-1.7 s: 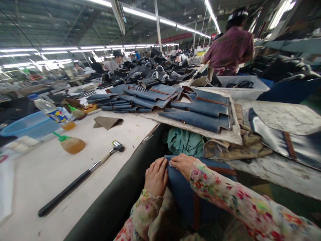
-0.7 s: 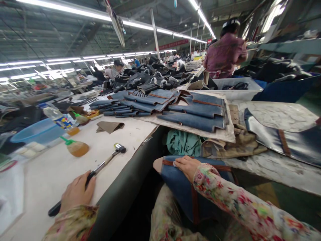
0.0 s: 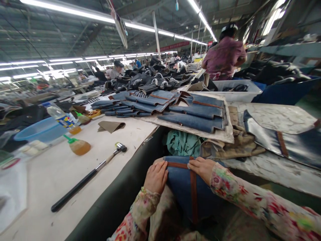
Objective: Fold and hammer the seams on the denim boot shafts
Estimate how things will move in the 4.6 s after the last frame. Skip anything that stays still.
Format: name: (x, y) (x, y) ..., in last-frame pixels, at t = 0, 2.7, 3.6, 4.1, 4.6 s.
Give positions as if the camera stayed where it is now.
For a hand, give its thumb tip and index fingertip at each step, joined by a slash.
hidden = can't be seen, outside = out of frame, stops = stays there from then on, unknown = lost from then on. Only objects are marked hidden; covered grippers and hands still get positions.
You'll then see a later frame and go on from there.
black-handled hammer: (94, 173) (178, 183) (186, 181) (145, 178) (100, 173)
small gray seam scraper: hidden (218, 182) (221, 186) (196, 177) (190, 177)
left hand: (168, 171)/(168, 163) (178, 188)/(177, 193) (184, 183)/(180, 184) unknown
right hand: (194, 169)/(187, 167) (225, 191)/(216, 178) (230, 199)/(222, 184) (207, 180)/(197, 170) (197, 181)/(190, 168)

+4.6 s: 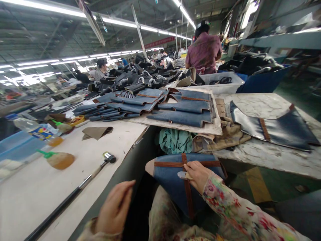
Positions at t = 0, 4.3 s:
tapered wooden form board: (150, 167) (193, 168)
left hand: (143, 188)/(148, 179) (184, 150)/(180, 156)

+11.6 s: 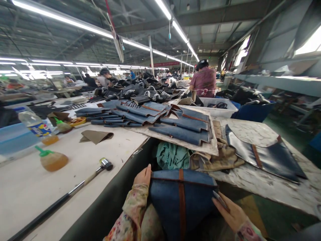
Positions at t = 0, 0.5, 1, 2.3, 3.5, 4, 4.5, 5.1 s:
denim boot shaft with brown seams: (182, 197) (183, 197) (182, 200) (181, 191) (183, 192) (181, 191) (182, 191) (182, 200)
small gray seam scraper: (220, 199) (224, 202) (221, 202) (226, 192) (224, 190) (216, 188) (189, 185) (187, 185)
left hand: (151, 166)/(153, 175) (152, 163)/(154, 172) (151, 164)/(153, 174) (199, 195)/(208, 188) (223, 200)/(220, 189) (209, 195)/(209, 186) (184, 191)/(187, 183) (177, 194)/(180, 183)
right hand: (215, 200)/(213, 192) (214, 200)/(213, 201) (217, 202)/(215, 193) (220, 191)/(216, 185) (230, 197)/(225, 184) (221, 196)/(214, 185) (194, 193)/(188, 182) (191, 191)/(186, 183)

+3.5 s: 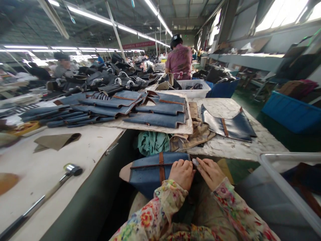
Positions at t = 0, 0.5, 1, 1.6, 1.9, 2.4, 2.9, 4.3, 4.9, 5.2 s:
denim boot shaft with brown seams: (161, 175) (159, 175) (159, 175) (159, 183) (159, 185) (160, 183) (159, 179) (152, 182) (155, 185) (159, 184)
small gray seam scraper: (196, 163) (189, 164) (165, 168) (164, 169) (164, 169) (163, 169) (160, 167) (136, 169) (141, 171) (157, 170)
left hand: (195, 172)/(193, 164) (183, 172)/(183, 164) (161, 175)/(164, 166) (154, 179)/(156, 169) (153, 180)/(155, 170) (157, 176)/(159, 172) (156, 174)/(160, 169) (130, 179)/(133, 169) (129, 181)/(131, 172) (132, 181)/(134, 171)
right hand: (200, 168)/(197, 159) (193, 170)/(187, 162) (170, 174)/(165, 165) (167, 173)/(163, 167) (166, 172)/(162, 168) (164, 171)/(161, 170) (163, 170)/(159, 165) (139, 173)/(134, 171) (145, 174)/(139, 174) (162, 172)/(155, 171)

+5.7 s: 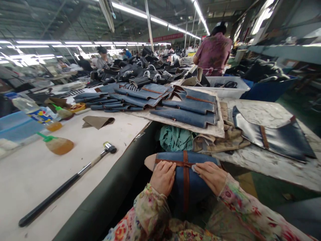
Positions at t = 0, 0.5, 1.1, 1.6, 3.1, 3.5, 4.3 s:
denim boot shaft with brown seams: (186, 181) (186, 180) (187, 180) (185, 179) (191, 172) (184, 168) hidden
small gray seam scraper: (195, 169) (197, 166) (169, 175) (187, 194) (206, 177) (199, 178) hidden
left hand: (175, 173)/(178, 164) (170, 165)/(172, 163) (166, 161)/(169, 161) (170, 168)/(174, 162) (202, 175)/(204, 167) (200, 178)/(203, 165) unknown
right hand: (202, 174)/(193, 168) (203, 173)/(196, 160) (178, 174)/(170, 166) (197, 190)/(184, 179) (214, 178)/(211, 173) (207, 179)/(200, 165) unknown

